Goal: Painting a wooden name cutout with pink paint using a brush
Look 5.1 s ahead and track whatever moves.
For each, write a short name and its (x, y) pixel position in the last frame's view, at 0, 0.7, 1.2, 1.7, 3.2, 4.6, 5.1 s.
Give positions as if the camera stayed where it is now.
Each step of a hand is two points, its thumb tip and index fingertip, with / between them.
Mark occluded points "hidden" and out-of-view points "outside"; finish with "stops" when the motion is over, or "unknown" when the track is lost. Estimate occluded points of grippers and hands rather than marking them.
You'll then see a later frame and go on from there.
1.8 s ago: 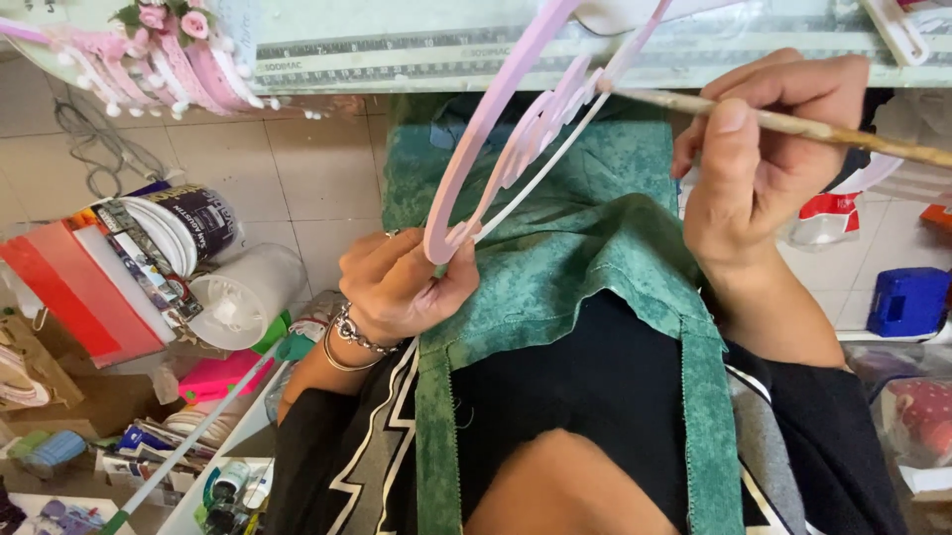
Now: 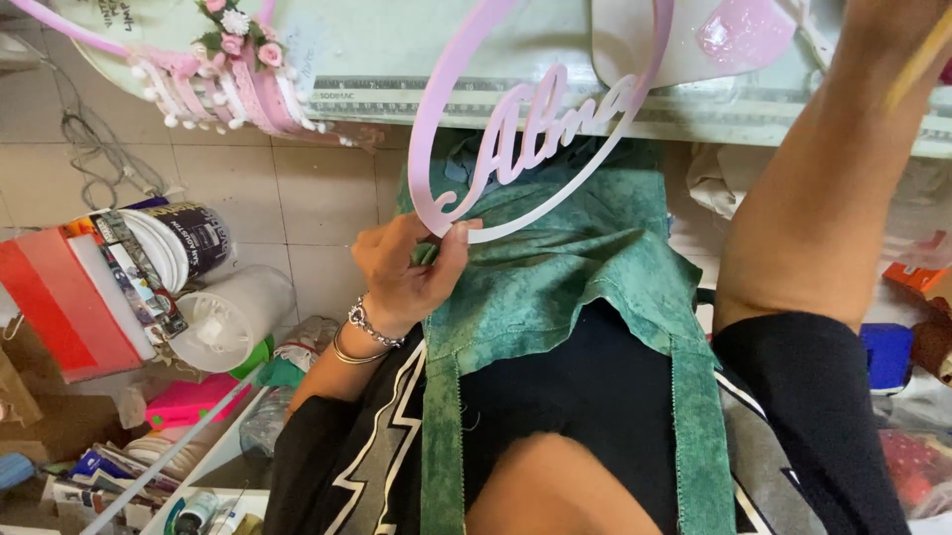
pink wooden "Alma" name hoop: (541, 101) (521, 94) (505, 83) (438, 89) (456, 85) (508, 95) (517, 106)
left hand: (462, 225)/(453, 227) (448, 212)/(439, 203) (438, 212)/(426, 221) (400, 220)/(392, 226) (397, 214)/(394, 219) (397, 181)/(404, 186) (400, 182)/(412, 159)

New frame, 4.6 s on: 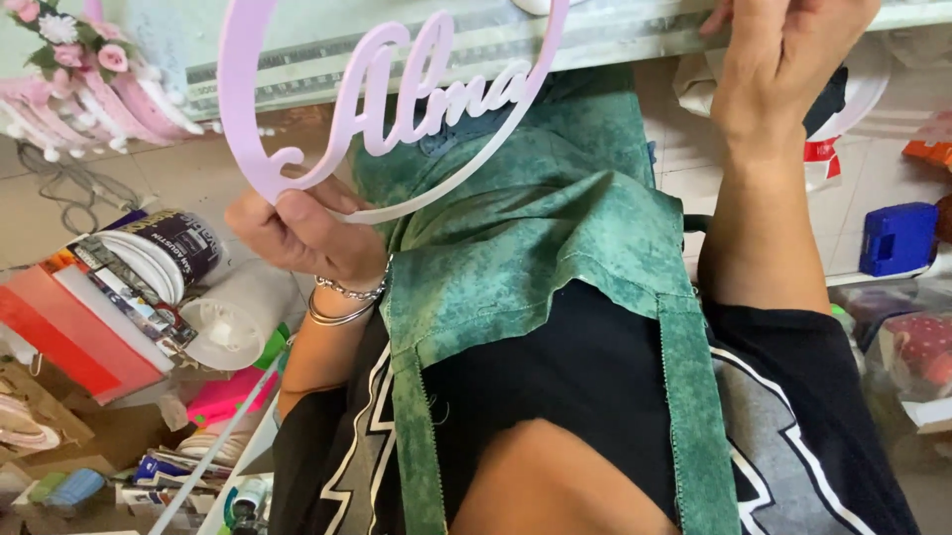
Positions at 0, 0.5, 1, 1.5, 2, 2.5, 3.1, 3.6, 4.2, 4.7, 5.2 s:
pink wooden "Alma" name hoop: (399, 62) (410, 76) (409, 86) (415, 87) (435, 100) (483, 142) (482, 129) (460, 98) (435, 99) stops
wooden-handled paintbrush: hidden hidden (650, 186) (638, 203) (651, 207) (672, 277) (691, 232) (671, 235) (677, 211) (670, 188) (675, 161)
left hand: (286, 199)/(305, 196) (295, 195)/(305, 164) (303, 195)/(318, 188) (306, 192)/(311, 178) (346, 224)/(347, 204) (398, 259)/(400, 252) (396, 255)/(394, 244) (370, 238)/(374, 240) (341, 221)/(346, 210) (335, 215)/(345, 207) (336, 212)/(343, 204)

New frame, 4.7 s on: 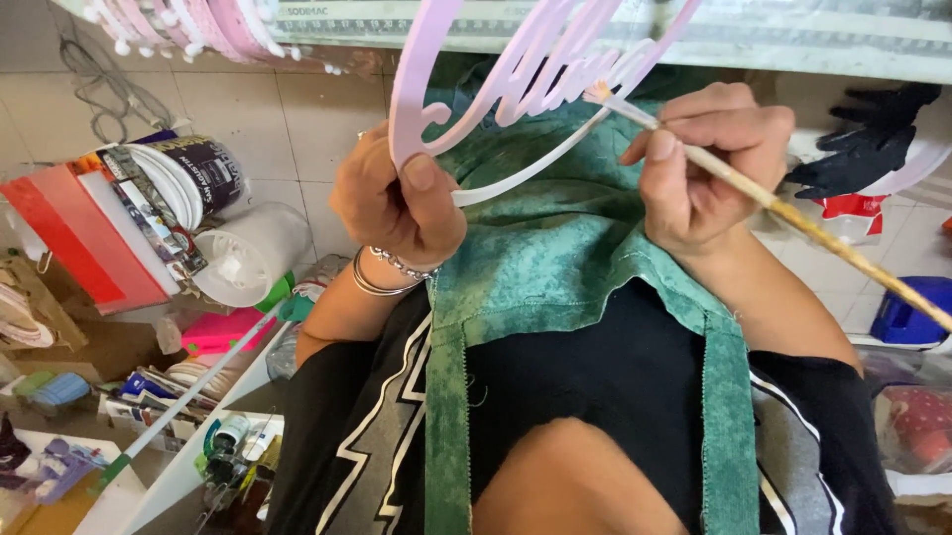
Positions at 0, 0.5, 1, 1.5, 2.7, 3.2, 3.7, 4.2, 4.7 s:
pink wooden "Alma" name hoop: (547, 52) (543, 55) (546, 50) (538, 48) (562, 60) (536, 66) (559, 42) (558, 50) (571, 44)
wooden-handled paintbrush: (773, 204) (792, 175) (799, 185) (811, 171) (713, 262) (703, 260) (702, 271) (745, 256) (799, 223)
left hand: (414, 163)/(421, 157) (416, 161)/(420, 154) (414, 159)/(423, 142) (409, 151)/(417, 160) (469, 158)/(463, 163) (501, 93)/(511, 87) (533, 52)/(539, 21) (520, 78)/(514, 116) (529, 75)/(517, 118)
right hand: (670, 124)/(679, 129) (699, 105)/(699, 108) (703, 94)/(714, 95) (724, 89)/(734, 98) (646, 163)/(658, 162) (614, 163)/(641, 172) (610, 155)/(638, 186) (626, 151)/(640, 153) (660, 127)/(679, 110)

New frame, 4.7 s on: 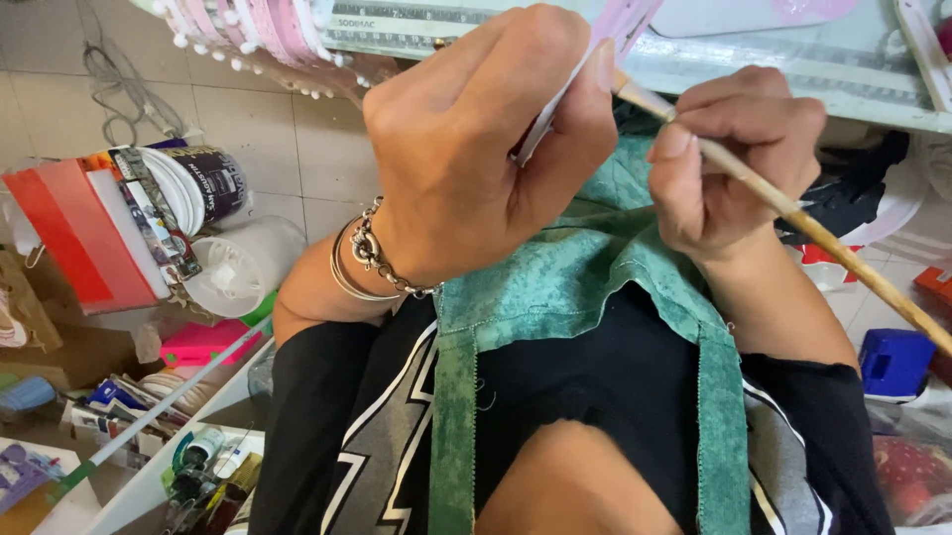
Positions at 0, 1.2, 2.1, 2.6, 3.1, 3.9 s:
pink wooden "Alma" name hoop: (619, 24) (550, 35) (569, 53) (568, 45) (638, 22) (576, 38)
wooden-handled paintbrush: (788, 211) (729, 249) (783, 209) (783, 210) outside (811, 217)
left hand: (582, 48)/(568, 84) outside/(547, 60) (599, 12)/(559, 63) outside/(556, 63) outside/(558, 30) outside/(581, 46)
right hand: (671, 126)/(686, 115) (640, 154)/(648, 155) (655, 101)/(660, 111) (654, 110)/(670, 120) (897, 18)/(903, 5) (716, 117)/(754, 108)

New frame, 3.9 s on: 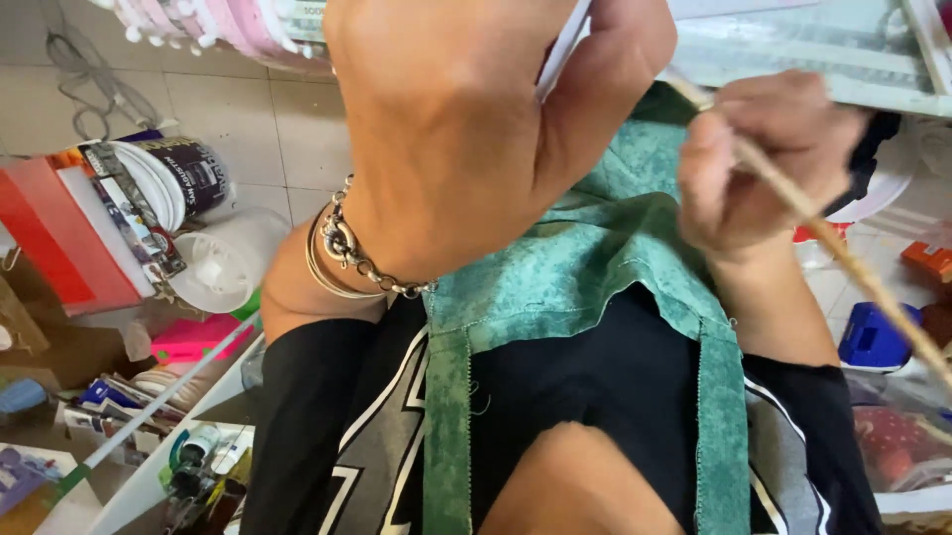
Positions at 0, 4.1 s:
wooden-handled paintbrush: (815, 220) (724, 264)
right hand: (715, 112)/(756, 104) (635, 152)/(663, 167)

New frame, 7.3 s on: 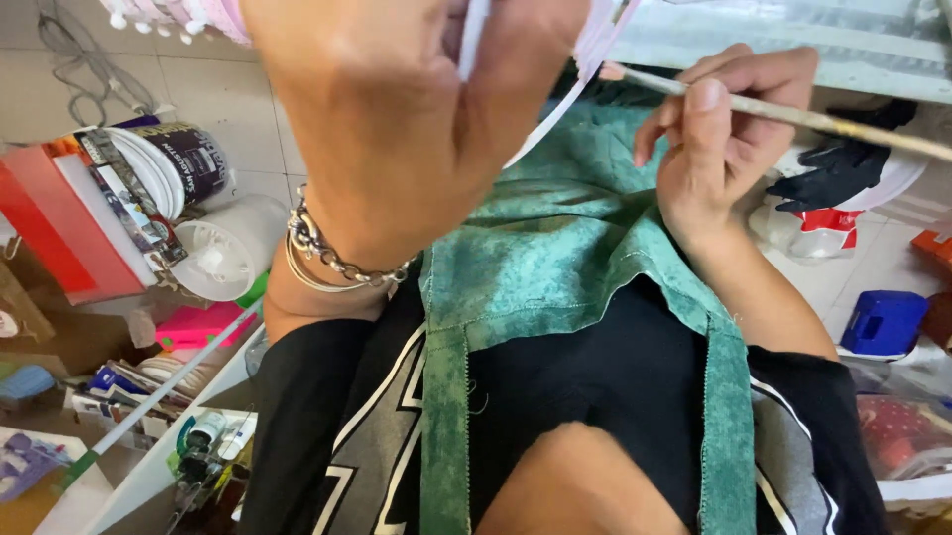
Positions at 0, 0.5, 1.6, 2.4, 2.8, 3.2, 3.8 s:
pink wooden "Alma" name hoop: (592, 37) (514, 15) (526, 54) (542, 77) (552, 74) (557, 71) (560, 68)
wooden-handled paintbrush: (788, 114) (784, 99) (758, 199) (754, 171) (774, 132) (770, 126) (764, 167)
left hand: outside/(470, 6) outside/(324, 51) (400, 151)/(402, 175) (427, 194)/(406, 204) (438, 201)/(415, 202) stops
right hand: (703, 84)/(714, 83) (687, 65)/(683, 70) (659, 118)/(649, 131) (653, 115)/(652, 123) (670, 86)/(681, 90) (666, 86)/(678, 90) (665, 98)/(674, 103)

